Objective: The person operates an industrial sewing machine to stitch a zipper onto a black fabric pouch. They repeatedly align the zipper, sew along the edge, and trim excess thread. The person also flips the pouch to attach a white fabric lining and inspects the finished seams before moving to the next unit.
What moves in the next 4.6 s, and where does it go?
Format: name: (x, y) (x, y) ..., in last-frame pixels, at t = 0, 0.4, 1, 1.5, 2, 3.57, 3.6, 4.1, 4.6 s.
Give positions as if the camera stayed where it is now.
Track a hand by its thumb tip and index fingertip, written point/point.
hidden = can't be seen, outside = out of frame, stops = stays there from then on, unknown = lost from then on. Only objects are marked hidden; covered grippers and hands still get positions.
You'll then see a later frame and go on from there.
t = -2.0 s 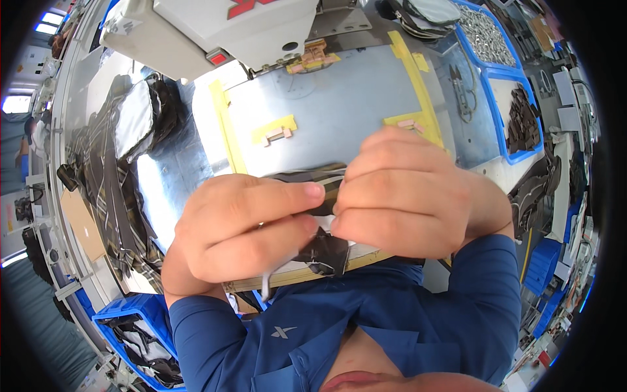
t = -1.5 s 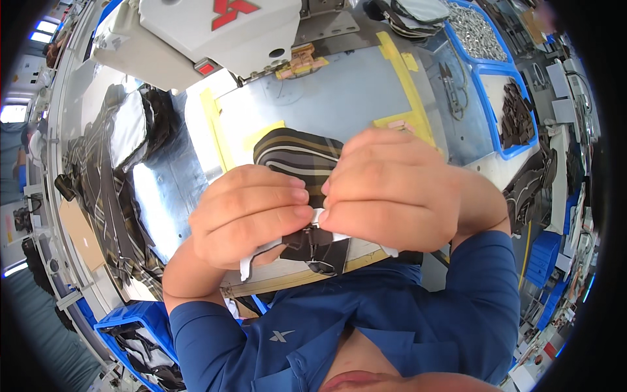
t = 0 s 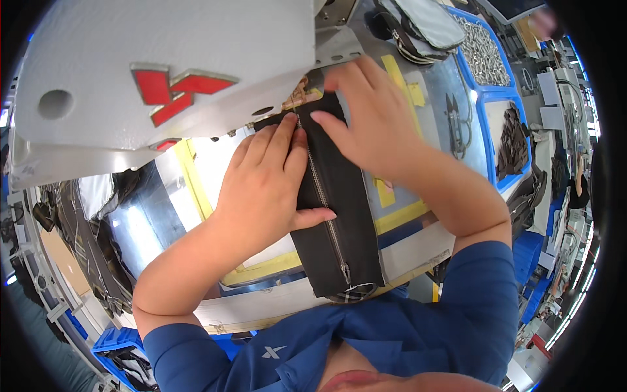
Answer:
small dark fabric tab: hidden hidden hidden hidden hidden (489, 112) (489, 112) (341, 102) (304, 123)
left hand: (321, 213)/(299, 133) (320, 216)/(300, 135) (316, 215)/(300, 133) (313, 215)/(297, 135) (297, 183)/(291, 131) (307, 182)/(296, 129) (308, 182)/(297, 129) (316, 195)/(308, 153) (319, 200)/(312, 159)
right hand: (319, 119)/(330, 98) (314, 154)/(307, 121) (312, 154)/(307, 122) (314, 160)/(306, 122) (460, 79)/(460, 78) (492, 118)/(492, 111) (493, 119)/(493, 110) (359, 110)/(354, 104) (320, 134)/(308, 119)

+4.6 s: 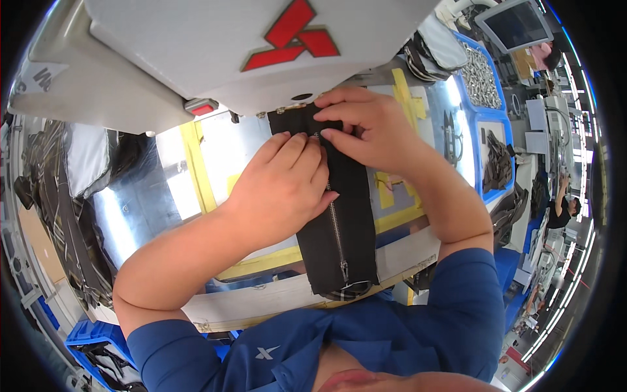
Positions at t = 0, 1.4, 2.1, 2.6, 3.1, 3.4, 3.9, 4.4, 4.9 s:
black zippered pouch body: (335, 206) (334, 202) (322, 205) (313, 205) (313, 204) (305, 206) (307, 205) (309, 201) (330, 199)
left hand: (322, 197)/(320, 156) (318, 186)/(309, 133) (302, 183)/(289, 131) (299, 182)/(282, 129) (298, 183)/(281, 131) (291, 184)/(272, 130) (294, 186)/(277, 130) (291, 187)/(278, 133) (309, 178)/(305, 129)
right hand: (330, 133)/(320, 117) (325, 138)/(314, 121) (321, 139)/(311, 127) (311, 132)/(306, 128) (311, 133)/(308, 129) (304, 135)/(298, 127) (308, 135)/(300, 128) (305, 143)/(298, 132) (472, 82)/(474, 85)

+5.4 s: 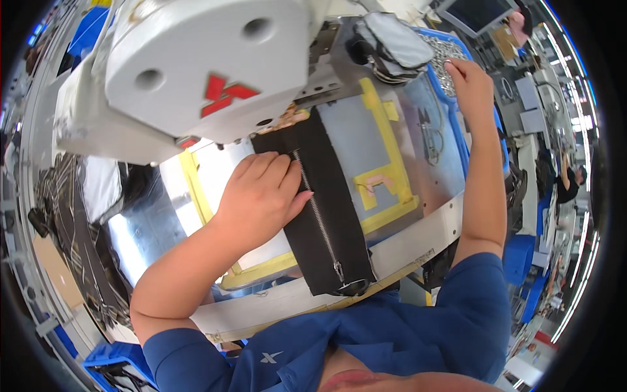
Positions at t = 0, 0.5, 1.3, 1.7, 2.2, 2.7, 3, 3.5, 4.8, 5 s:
black zippered pouch body: (316, 206) (321, 210) (323, 212) (323, 209) (319, 207) (317, 209) (296, 210) (300, 212) (301, 220) (301, 222)
left hand: (301, 197)/(296, 163) (300, 196)/(292, 151) (303, 204)/(291, 149) (302, 200)/(291, 145) (296, 197)/(287, 148) (292, 191)/(283, 146) (274, 183)/(259, 145) (275, 187)/(262, 150) (295, 208)/(260, 142) (298, 219)/(258, 146)
right hand: (444, 68)/(445, 61) (304, 142)/(297, 138) (310, 131)/(297, 124) (315, 145)/(301, 132) (310, 145)/(299, 134) (304, 143)/(299, 134) (284, 142)/(275, 132) (292, 146)/(281, 135) (278, 182)/(276, 136) (279, 197)/(278, 138)

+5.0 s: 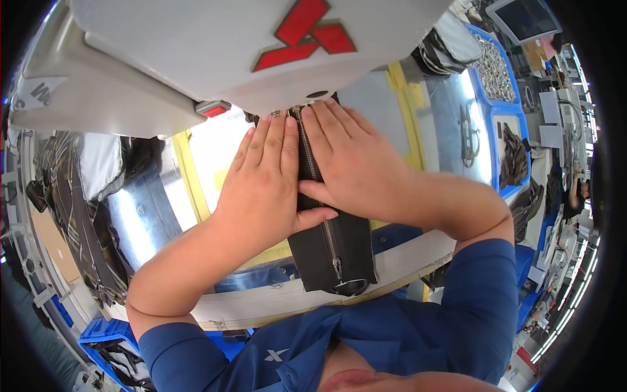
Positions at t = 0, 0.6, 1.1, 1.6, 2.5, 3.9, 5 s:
white-lined pocket piece: (100, 165) (100, 165) (100, 165) (100, 165) (288, 232) (322, 210) (317, 212)
left hand: (323, 207)/(288, 122) (317, 200)/(287, 111) (316, 197)/(289, 110) (316, 196)/(291, 111) (291, 275)/(292, 278) (289, 165)/(287, 152) (291, 163)/(289, 154)
right hand: (305, 181)/(312, 115) (302, 177)/(312, 111) (306, 178)/(311, 110) (302, 175)/(310, 112) (299, 183)/(285, 147) (318, 160)/(318, 152) (321, 160)/(319, 153)

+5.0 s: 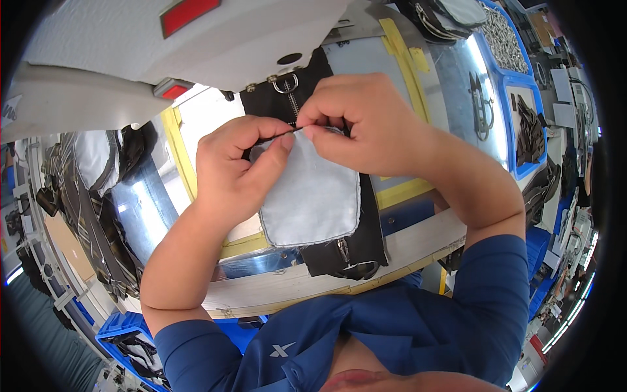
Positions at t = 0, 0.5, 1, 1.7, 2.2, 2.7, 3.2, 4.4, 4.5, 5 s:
black zippered pouch body: (343, 247) (343, 247) (343, 247) (343, 247) (343, 247) (343, 247) (343, 247) (343, 247) (343, 247) (337, 194)
white-lined pocket piece: (310, 191) (313, 191) (299, 135) (288, 129) (288, 130) (301, 124) (305, 123) (310, 120) (316, 124) (321, 123)
left hand: (284, 141)/(282, 132) (282, 136)/(278, 129) (257, 97)/(237, 95) (238, 97)/(232, 75) (245, 91)/(235, 70) (249, 91)/(238, 72) (248, 95)/(238, 79) (273, 172)/(243, 134) (315, 186)/(282, 143) (317, 183)/(306, 122)
right hand: (314, 135)/(313, 127) (307, 124)/(313, 120) (294, 76)/(304, 72) (288, 73)/(306, 69) (287, 70)/(303, 66) (297, 65)/(317, 62) (301, 63)/(318, 63) (305, 70)/(319, 69) (304, 68)/(317, 66) (311, 62)/(325, 61)

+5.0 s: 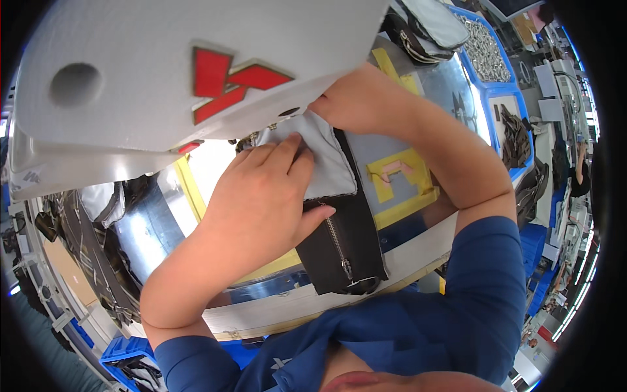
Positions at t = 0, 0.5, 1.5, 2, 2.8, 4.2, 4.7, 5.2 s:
black zippered pouch body: (335, 220) (320, 224) (319, 227) (329, 218) (334, 222) (496, 375) (271, 206) (336, 243)
white-lined pocket piece: (318, 159) (303, 161) (300, 165) (314, 157) (312, 142) outside (365, 348) (361, 338)
metal D-ring: hidden hidden hidden hidden hidden outside (348, 325) (350, 313)
left hand: (316, 211)/(303, 156) (299, 219)/(282, 171) (296, 224)/(278, 179) (310, 218)/(300, 160) (309, 196)/(308, 165) outside/(461, 377) (233, 260)/(212, 155) (331, 222)/(325, 177)
right hand: (305, 97)/(317, 94) (304, 107)/(306, 103) (300, 108)/(287, 97) (312, 93)/(316, 91) (314, 98)/(321, 94) (417, 338)/(360, 303) (345, 303)/(322, 280) (351, 201)/(318, 126)

